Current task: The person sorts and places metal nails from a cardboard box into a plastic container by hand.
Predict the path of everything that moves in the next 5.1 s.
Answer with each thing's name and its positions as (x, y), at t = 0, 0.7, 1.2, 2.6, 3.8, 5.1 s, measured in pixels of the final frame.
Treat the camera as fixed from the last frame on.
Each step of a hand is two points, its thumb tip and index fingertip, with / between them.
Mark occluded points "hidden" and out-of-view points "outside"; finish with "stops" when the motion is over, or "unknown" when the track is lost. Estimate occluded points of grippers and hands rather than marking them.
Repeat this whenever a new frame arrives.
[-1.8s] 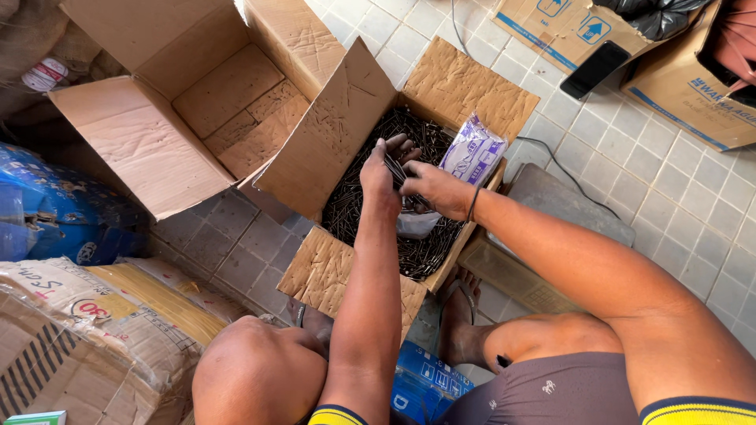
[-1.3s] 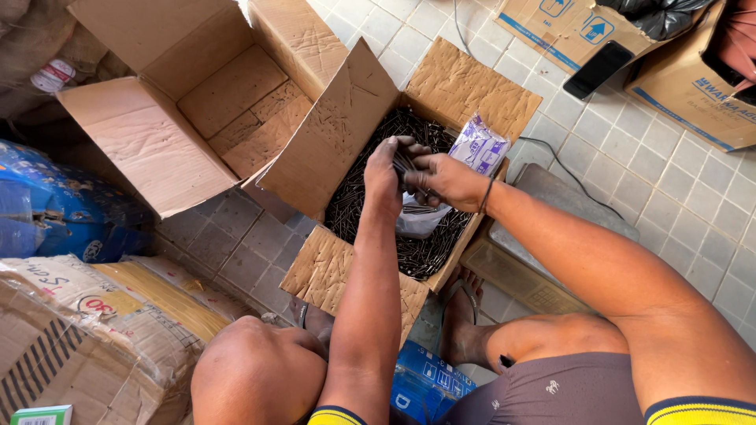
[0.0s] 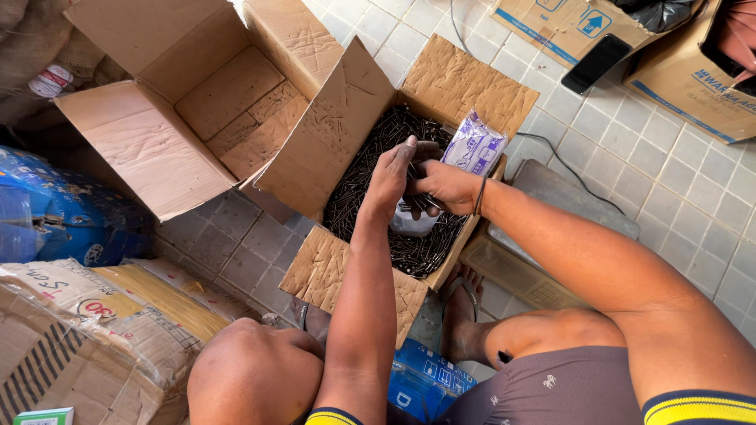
bunch of metal nails: (416, 183) (417, 175) (412, 177) (408, 164) hidden hidden
left hand: (414, 136)/(430, 140) (410, 145)/(423, 131) (408, 144)/(414, 141) (380, 130)/(391, 122) (411, 204)/(399, 203) (407, 205)/(398, 208)
right hand: (396, 192)/(395, 191) (405, 190)/(404, 185) (402, 188)/(404, 196) (399, 158)/(396, 151) (423, 205)/(421, 207) (419, 212)/(439, 175)

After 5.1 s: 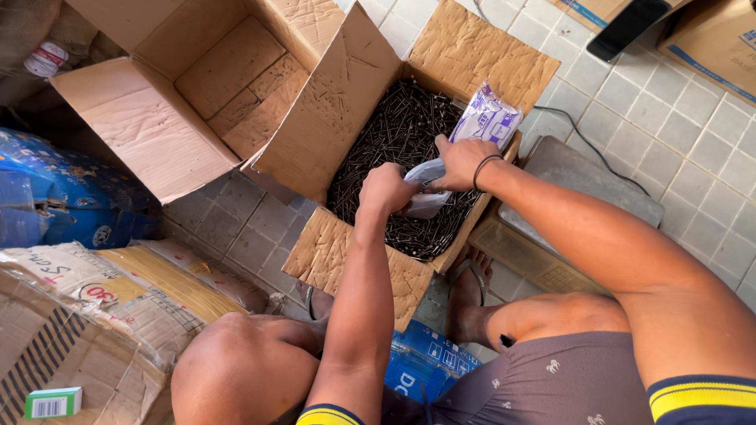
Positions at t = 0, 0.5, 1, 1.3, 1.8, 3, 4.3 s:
left hand: (411, 184)/(402, 188) (408, 204)/(403, 207) (413, 191)/(406, 201) (413, 189)/(402, 201) (351, 144)/(352, 172) (342, 143)/(346, 160) (363, 136)/(369, 150)
right hand: (423, 192)/(446, 152) (426, 194)/(424, 175) (439, 173)/(437, 164) (424, 126)/(429, 113) (390, 165)/(363, 146) (383, 158)/(372, 145) (410, 117)/(413, 122)

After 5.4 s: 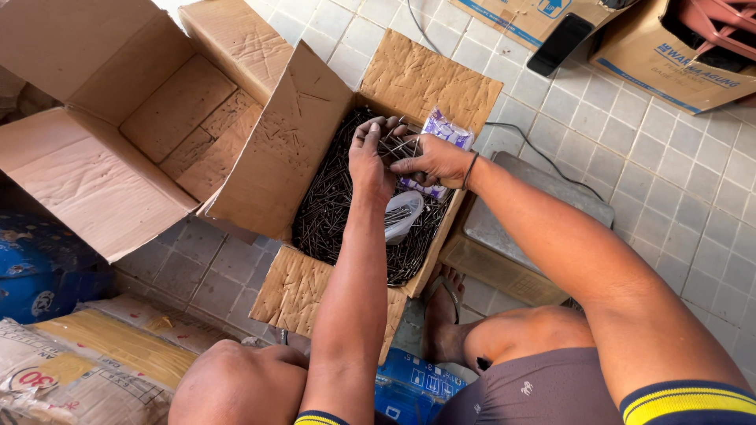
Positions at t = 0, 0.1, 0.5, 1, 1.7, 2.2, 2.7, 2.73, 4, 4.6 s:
bunch of metal nails: (397, 146) (399, 145) (397, 160) (386, 155) (394, 160) (400, 164) (395, 142) (395, 142) (390, 176) (388, 147)
left hand: (376, 122)/(381, 117) (375, 122)/(379, 115) (375, 127)/(378, 121) (329, 131)/(329, 124) (366, 124)/(378, 123) (383, 122)/(394, 119) (380, 110)/(394, 95) (381, 111)/(396, 93) (388, 118)/(408, 121) (314, 158)/(341, 149)
right hand: (391, 169)/(398, 162) (388, 161)/(397, 154) (393, 189)/(399, 179) (401, 170)/(393, 171) (389, 138)/(391, 148) (390, 139)/(382, 158) (381, 135)/(385, 148) (380, 136)/(385, 146) (377, 200)/(375, 188) (393, 95)/(372, 128)

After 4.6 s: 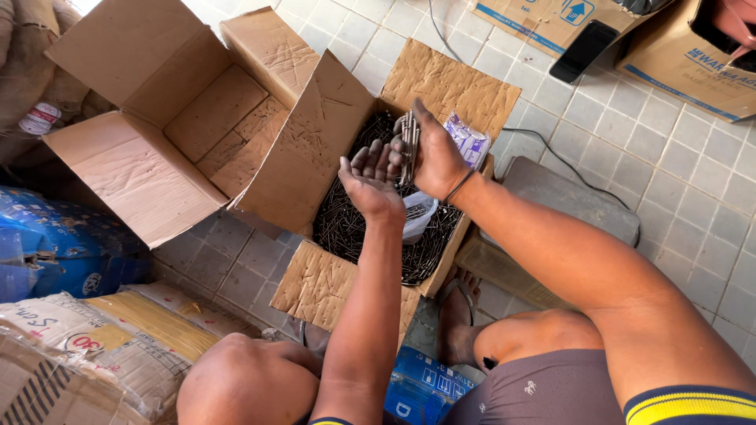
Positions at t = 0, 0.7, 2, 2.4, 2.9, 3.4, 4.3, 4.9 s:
small clear plastic bag: (417, 216) (417, 216) (404, 229) (403, 232) (401, 229) (403, 226) (406, 224) (412, 223)
bunch of metal nails: (409, 149) (395, 167) (403, 190) (392, 204) hidden hidden hidden hidden
left hand: (339, 158)/(365, 151) (330, 165)/(353, 157) (399, 223)/(383, 231) (395, 211)/(389, 217) (397, 205)/(389, 217) (397, 212)/(392, 217) (396, 216)/(393, 220) (399, 219)/(395, 223)
right hand: (414, 99)/(394, 131) (411, 115)/(375, 146) (401, 192)/(393, 194) (401, 213)/(390, 204) (405, 213)/(399, 210) (410, 205)/(411, 207) (417, 216)/(427, 206) (426, 202)/(418, 200)

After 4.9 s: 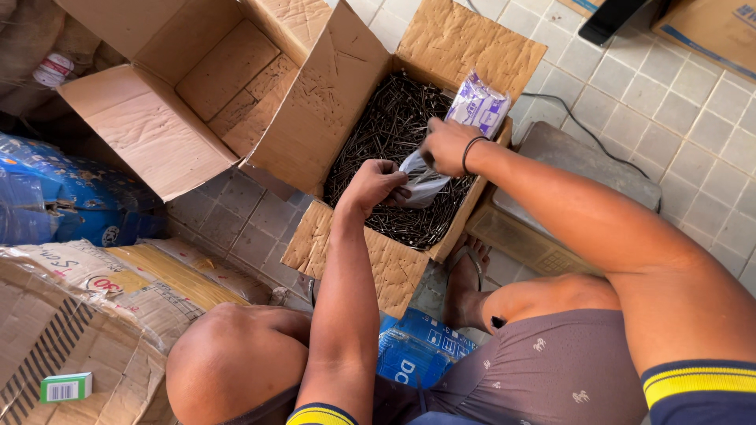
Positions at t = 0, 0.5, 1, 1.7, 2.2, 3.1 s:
small clear plastic bag: (421, 181) (418, 184) (417, 183) (417, 189) (407, 202) (559, 172)
left hand: (408, 180)/(404, 184) (413, 182)/(406, 187) (409, 178)/(403, 185) (391, 197)/(386, 186) (387, 201)/(380, 199) (526, 163)/(533, 160)
right hand: (436, 164)/(428, 161) (426, 166)/(426, 167) (422, 183)/(426, 171) (440, 178)/(444, 177) (437, 191)/(439, 180) (608, 159)/(602, 149)

